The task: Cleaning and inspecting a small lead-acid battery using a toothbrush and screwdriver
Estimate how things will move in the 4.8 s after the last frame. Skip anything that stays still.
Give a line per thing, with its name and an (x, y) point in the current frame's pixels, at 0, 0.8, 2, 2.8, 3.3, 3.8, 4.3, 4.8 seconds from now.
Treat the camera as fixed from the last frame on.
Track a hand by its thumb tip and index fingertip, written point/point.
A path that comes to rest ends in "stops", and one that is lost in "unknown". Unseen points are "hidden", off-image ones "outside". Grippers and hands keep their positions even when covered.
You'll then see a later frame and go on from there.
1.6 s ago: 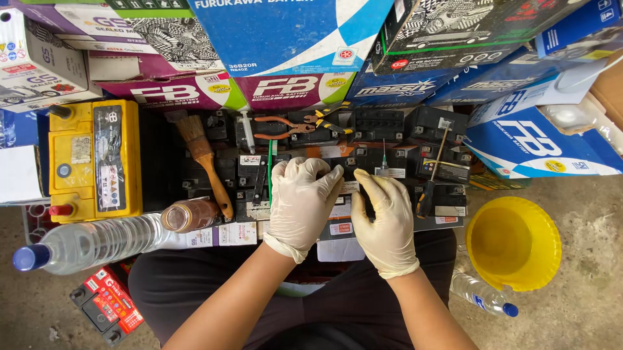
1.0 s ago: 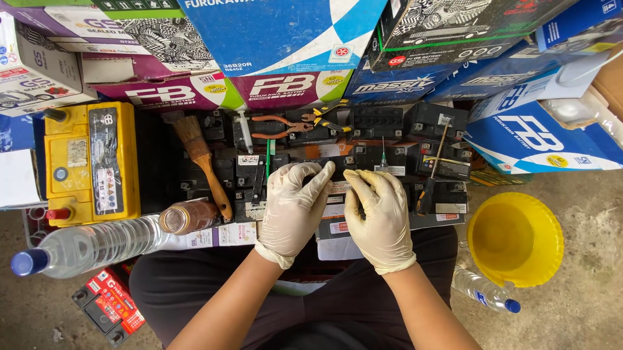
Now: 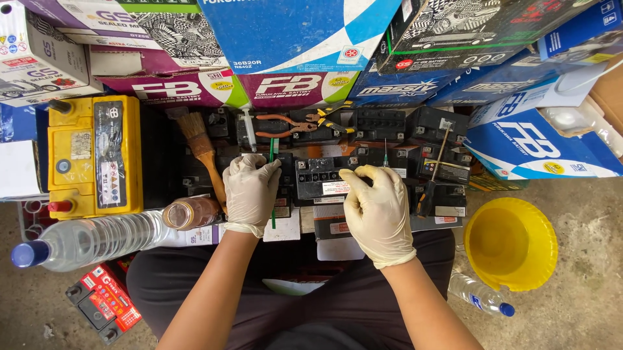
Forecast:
left hand: (277, 170)/(278, 166) (277, 169)/(276, 166) (304, 186)/(304, 178) (328, 183)/(329, 175) (356, 174)/(357, 168) (348, 182)/(352, 167) (280, 200)/(287, 185) (263, 200)/(266, 184)
right hand: (356, 189)/(342, 175) (348, 170)/(349, 171) (346, 191)/(341, 178) (361, 199)/(364, 174) (366, 201)/(372, 175) (363, 195)/(367, 170) (365, 187)/(360, 171) (358, 177)/(357, 171)

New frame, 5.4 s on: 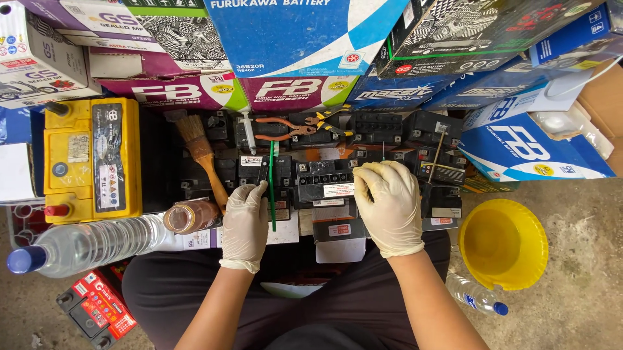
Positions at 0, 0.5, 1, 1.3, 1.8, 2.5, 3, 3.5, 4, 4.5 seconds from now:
black plastic battery cover strip: (263, 175) (263, 175) (263, 175) (262, 175) (261, 175) (262, 177) (262, 178) (309, 178) (335, 194) (341, 203)
left hand: (262, 198)/(265, 183) (261, 196)/(262, 178) (258, 197)/(259, 174) (254, 199)/(256, 172) (253, 197)/(255, 172) (251, 200)/(253, 173) (250, 203)/(249, 175) (283, 207)/(292, 183) (306, 208)/(318, 180) (312, 214)/(319, 187)
right hand: (359, 174)/(357, 174) (365, 185)/(356, 177) (367, 189)/(355, 178) (363, 181)/(356, 172) (357, 172)/(359, 173) (360, 179)/(360, 179) (363, 176)/(361, 177) (375, 191)/(359, 180) (346, 204)/(362, 163) (382, 188)/(369, 170)

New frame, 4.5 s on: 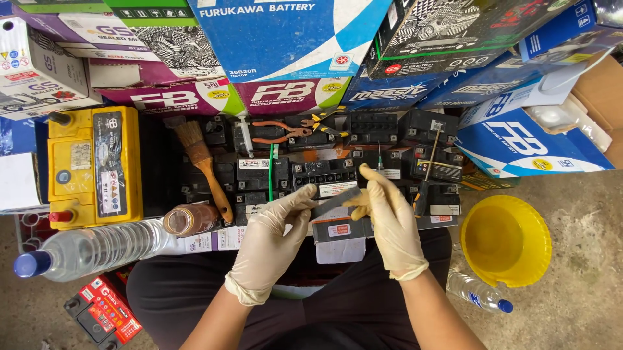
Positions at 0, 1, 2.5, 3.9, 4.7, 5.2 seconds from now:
black plastic battery cover strip: (335, 202) (330, 190) (326, 177) (321, 180) stops
green toothbrush: (271, 179) (271, 179) hidden (266, 175) (313, 232) (345, 190)
left hand: (306, 214)/(313, 188) (304, 201)/(315, 170) (306, 176)/(301, 155) (273, 203)/(268, 172) (330, 264)/(304, 217) (291, 204)/(269, 174)
right hand: (375, 187)/(362, 169) (353, 182)/(353, 171) (343, 175)/(341, 149) (367, 217)/(383, 190) (315, 235)/(308, 214) (365, 201)/(360, 171)

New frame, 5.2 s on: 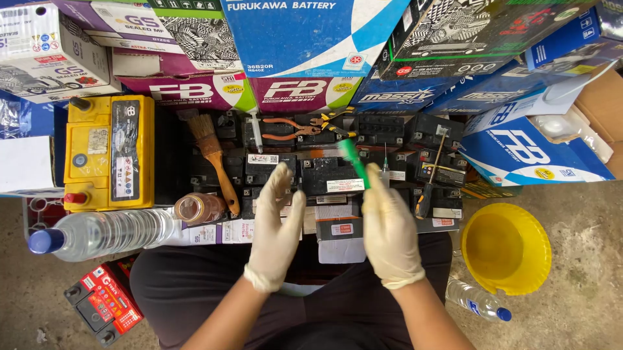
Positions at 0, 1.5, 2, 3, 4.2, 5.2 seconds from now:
green toothbrush: (362, 175) (324, 187) (331, 192) (352, 188) (358, 190) (331, 198)
left hand: (302, 196)/(282, 166) (309, 176)/(300, 152) (308, 176)/(300, 152) (308, 173)/(307, 151) stops
right hand: (375, 196)/(370, 167) (335, 210)/(330, 193) (349, 217)/(345, 192) (354, 212)/(359, 190) (360, 217)/(366, 195) (341, 224)/(341, 201)

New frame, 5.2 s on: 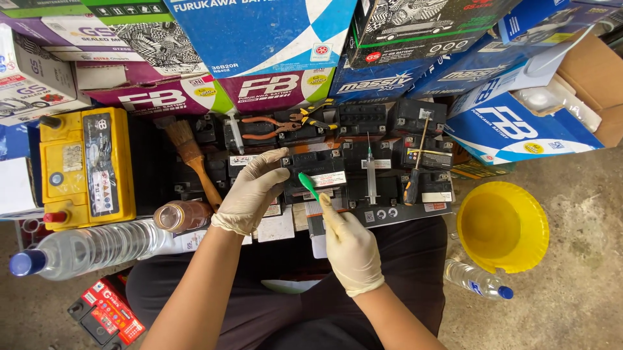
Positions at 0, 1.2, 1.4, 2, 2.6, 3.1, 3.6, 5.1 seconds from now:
small black battery with white label: (314, 172) (318, 164) (311, 154) stops
green toothbrush: (315, 194) (377, 200) (376, 198) (358, 195) (355, 193) (351, 188) (331, 174) (327, 187)
left hand: (286, 172)/(287, 151) (323, 180)/(341, 125) (314, 172)/(335, 117) (313, 175)/(331, 125) (315, 174)/(329, 133) (312, 171)/(304, 137) (301, 209)/(291, 161) (304, 194)/(296, 155)
right hand: (328, 219)/(324, 196) (379, 214)/(383, 196) (376, 212)/(379, 193) (357, 207)/(362, 188) (354, 204)/(359, 185) (346, 200)/(355, 181) (326, 183)/(334, 173) (321, 206)/(333, 178)

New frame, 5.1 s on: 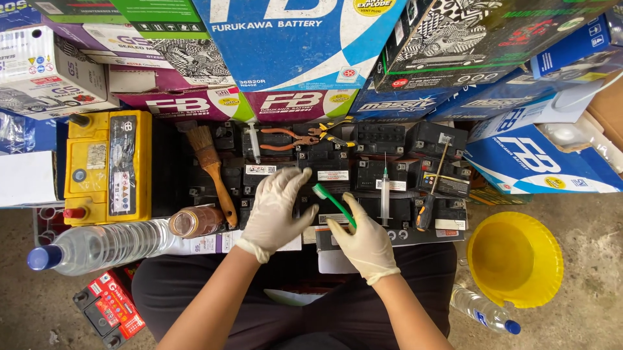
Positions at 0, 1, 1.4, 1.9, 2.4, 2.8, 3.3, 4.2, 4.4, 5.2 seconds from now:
green toothbrush: (338, 204) (351, 205) (360, 208) (338, 131) (321, 124) (339, 120) (359, 121) (315, 182) (338, 189) (266, 191)
orange-handled pliers: (290, 139) (290, 139) (290, 139) (287, 139) (285, 138) (287, 136) (277, 132) (256, 138) stops
yellow and black pliers: (332, 133) (332, 133) (332, 133) (332, 136) (328, 134) (352, 129) (364, 126) (366, 137) stops
left hand: (314, 209)/(310, 170) (326, 190)/(323, 159) (326, 192)/(330, 149) (300, 154)/(302, 126) (276, 148)/(281, 128) (269, 146)/(278, 129) (262, 143)/(267, 126) (292, 209)/(292, 187) (295, 216)/(295, 195) (264, 192)/(270, 182)
right hand: (330, 222)/(345, 195) (359, 224)/(356, 206) (359, 223)/(361, 207) (341, 149)/(346, 125) (329, 141)/(328, 117) (350, 133)/(350, 110) (361, 136)/(368, 116) (323, 200)/(320, 178) (344, 209)/(343, 190) (310, 149)/(309, 123)

